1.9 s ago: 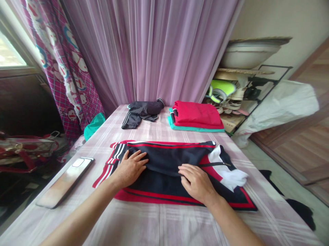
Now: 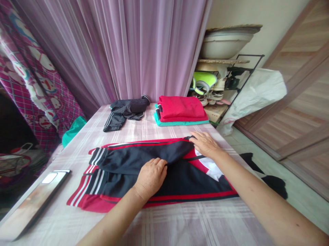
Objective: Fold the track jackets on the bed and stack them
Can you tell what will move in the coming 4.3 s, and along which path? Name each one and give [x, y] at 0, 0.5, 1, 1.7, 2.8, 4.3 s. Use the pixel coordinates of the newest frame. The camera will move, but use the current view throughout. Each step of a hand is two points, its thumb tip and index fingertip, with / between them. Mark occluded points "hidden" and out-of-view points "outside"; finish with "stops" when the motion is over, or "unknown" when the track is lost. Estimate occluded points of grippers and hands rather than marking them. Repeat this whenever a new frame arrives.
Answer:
red and navy track jacket with white collar: [157, 169] [156, 170] [156, 172] [158, 170] [159, 172] [160, 177]
left hand: [165, 166]/[166, 167] [171, 176]/[174, 176] [133, 157]/[129, 146] unknown
right hand: [196, 145]/[189, 142] [199, 140]/[193, 140] [171, 143]/[169, 136] [179, 144]/[181, 137] [166, 162]/[163, 155] [171, 165]/[166, 158]

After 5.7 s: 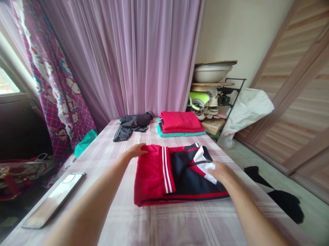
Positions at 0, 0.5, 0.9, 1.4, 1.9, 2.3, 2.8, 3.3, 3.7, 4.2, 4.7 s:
red and navy track jacket with white collar: [176, 172] [151, 161] [147, 168] [146, 168] [148, 162] [147, 163] [146, 170] [149, 173] [150, 169] [150, 171] [147, 166]
left hand: [146, 152]/[146, 147] [124, 176]/[118, 178] [124, 162]/[119, 175] [126, 168]/[122, 164] unknown
right hand: [207, 167]/[209, 165] [160, 128]/[158, 121] [167, 156]/[171, 162] [162, 171]/[164, 168] [167, 157]/[168, 151] [169, 184]/[169, 169] [178, 182]/[174, 178] [166, 140]/[166, 142] [166, 136]/[167, 137] [162, 141]/[160, 141] [169, 153]/[168, 157]

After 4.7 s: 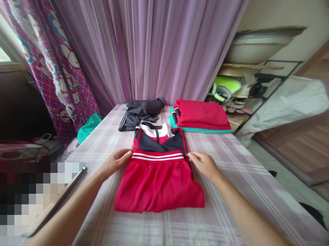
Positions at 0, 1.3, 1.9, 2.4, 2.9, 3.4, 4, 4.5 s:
red and navy track jacket with white collar: [159, 167] [160, 167] [160, 170] [160, 178] [158, 164] [157, 165] stops
left hand: [135, 152]/[136, 153] [138, 154]/[134, 155] [130, 205]/[140, 177] [125, 195]/[124, 187] [135, 139]/[132, 141] [138, 158]/[130, 145] [155, 154]/[151, 146] [152, 165]/[144, 154]
right hand: [188, 154]/[185, 157] [184, 157]/[186, 152] [200, 198]/[183, 176] [208, 183]/[194, 176] [186, 142]/[184, 144] [183, 156]/[181, 150] [158, 151]/[159, 143] [167, 147]/[169, 140]

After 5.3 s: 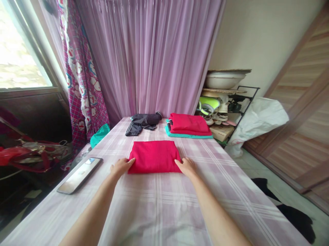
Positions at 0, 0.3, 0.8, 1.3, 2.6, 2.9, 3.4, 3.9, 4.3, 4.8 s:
red and navy track jacket with white collar: [154, 157] [154, 156] [171, 120] [188, 118] stops
dark grey and teal track jacket: [143, 122] [143, 122] [143, 122] [143, 122] [144, 127] [145, 132] [144, 138] [152, 137] [152, 137] [154, 133]
left hand: [134, 160]/[133, 163] [138, 157]/[136, 158] [159, 121]/[157, 119] [169, 128]/[166, 126] [142, 151]/[141, 156] [145, 161]/[144, 166] [149, 175]/[148, 181] [143, 168]/[144, 171] [140, 160]/[141, 162] [144, 138]/[143, 136]
right hand: [176, 159]/[180, 162] [173, 159]/[175, 158] [187, 123]/[188, 120] [186, 122]/[188, 117] [184, 147]/[181, 145] [177, 155]/[175, 151] [162, 176]/[158, 174] [190, 166]/[189, 162] [201, 167]/[195, 161] [196, 166]/[191, 165]

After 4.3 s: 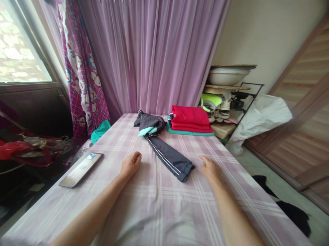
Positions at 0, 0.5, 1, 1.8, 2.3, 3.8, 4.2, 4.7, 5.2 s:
dark grey and teal track jacket: [153, 133] [155, 129] [155, 129] [140, 140] [145, 141] [142, 145] [155, 150] [157, 153] [156, 154]
left hand: [141, 156]/[141, 158] [144, 134]/[144, 132] [134, 137]/[135, 136] [121, 171]/[122, 174] [156, 133]/[151, 122] [124, 147]/[123, 145] [138, 148]/[138, 148] [138, 157]/[137, 162] [135, 157]/[133, 162]
right hand: [202, 164]/[196, 158] [197, 163]/[192, 161] [197, 164]/[192, 161] [193, 162]/[189, 162] [184, 158]/[183, 159] [168, 138]/[166, 138] [204, 150]/[202, 151] [180, 136]/[181, 137] [173, 139]/[173, 140]

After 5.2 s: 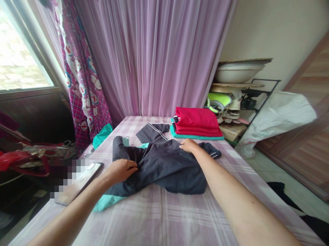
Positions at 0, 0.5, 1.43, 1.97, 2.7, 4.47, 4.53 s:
dark grey and teal track jacket: [159, 164] [160, 182] [162, 183] [160, 144] [173, 162] [164, 166] [165, 166]
left hand: [136, 168]/[135, 173] [147, 153]/[160, 148] [140, 191]/[146, 171] [155, 159]/[160, 150] [154, 176]/[157, 170] [134, 140]/[132, 134] [135, 140]/[134, 135]
right hand: [178, 145]/[178, 146] [176, 187]/[171, 192] [180, 135]/[180, 136] [181, 126]/[175, 118] [226, 166]/[214, 165] unknown

